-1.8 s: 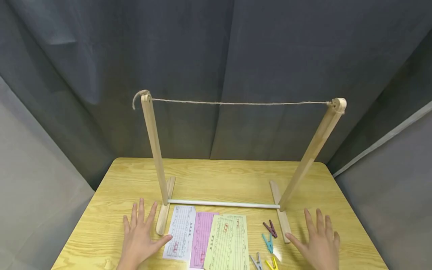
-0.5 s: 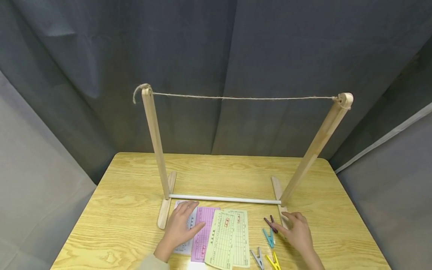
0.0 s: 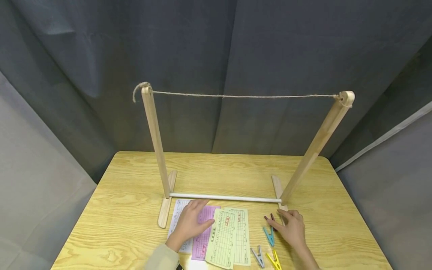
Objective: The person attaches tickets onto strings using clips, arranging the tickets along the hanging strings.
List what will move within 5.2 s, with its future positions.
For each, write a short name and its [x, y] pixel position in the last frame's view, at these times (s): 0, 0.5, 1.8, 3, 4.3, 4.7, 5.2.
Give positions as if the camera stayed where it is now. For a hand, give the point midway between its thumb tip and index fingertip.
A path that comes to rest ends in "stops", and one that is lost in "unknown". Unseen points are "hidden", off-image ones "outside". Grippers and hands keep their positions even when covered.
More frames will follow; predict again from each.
light green ticket: [222, 238] [222, 238] [222, 238] [221, 235] [222, 232] [221, 230] [221, 217]
maroon clothespin: [271, 220] [271, 220] [272, 219] [275, 218] [280, 212] [280, 210] [279, 207]
left hand: [219, 207] [223, 208] [227, 213] [225, 210] [222, 211] [222, 210] [220, 207]
right hand: [278, 214] [275, 212] [274, 213] [277, 213] [283, 206] stops

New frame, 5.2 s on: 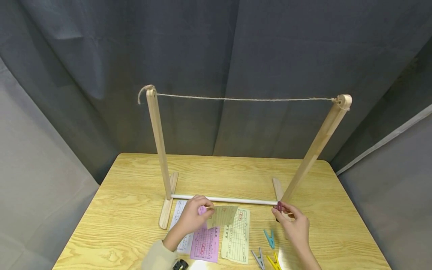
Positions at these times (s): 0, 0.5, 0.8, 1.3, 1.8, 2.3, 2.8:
light green ticket: [221, 217] [218, 214] [216, 210] [215, 203] [211, 197] [204, 183] [191, 165]
maroon clothespin: [279, 208] [280, 206] [281, 202] [275, 193] [275, 180] [277, 166] [278, 154]
left hand: [221, 208] [219, 203] [216, 199] [213, 192] [210, 182] [199, 167] [185, 150]
right hand: [281, 205] [282, 202] [283, 199] [278, 191] [279, 179] [280, 166] [281, 152]

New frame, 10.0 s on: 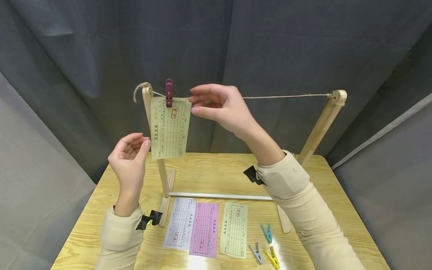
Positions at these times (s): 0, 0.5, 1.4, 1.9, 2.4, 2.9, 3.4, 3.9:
left hand: [155, 137] [168, 153] [193, 178] [203, 184] [213, 191] [217, 193] [222, 196] [226, 202]
right hand: [199, 102] [215, 127] [240, 162] [248, 174] [258, 184] [269, 192] [274, 203] [274, 219]

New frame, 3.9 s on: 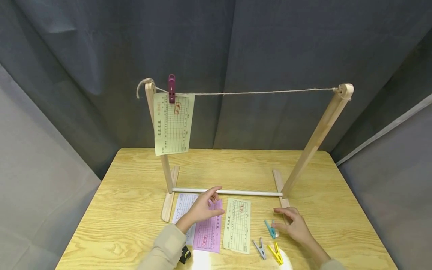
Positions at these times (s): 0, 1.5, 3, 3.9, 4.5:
light green ticket: [238, 225] [238, 225] [236, 222] [236, 217] [235, 216]
turquoise clothespin: [271, 229] [270, 224] [275, 218] [277, 216] [278, 215]
left hand: [229, 198] [237, 203] [233, 206] [235, 201] [233, 202]

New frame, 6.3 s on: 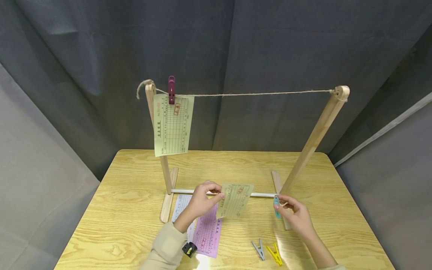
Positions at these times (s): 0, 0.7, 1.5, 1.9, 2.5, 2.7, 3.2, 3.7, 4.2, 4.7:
light green ticket: [234, 201] [234, 195] [232, 187] [228, 180] [225, 167] [223, 163] [220, 153] [217, 143] [213, 134] [210, 131]
turquoise clothespin: [277, 206] [276, 199] [276, 190] [274, 184] [272, 173] [271, 171] [266, 168] [261, 165] [259, 159] [258, 148]
left hand: [230, 193] [229, 187] [224, 180] [219, 173] [214, 161] [213, 156] [209, 146] [208, 135] [204, 123] [202, 118]
right hand: [280, 200] [281, 193] [281, 186] [279, 180] [277, 170] [276, 167] [272, 161] [267, 159] [265, 152] [263, 142]

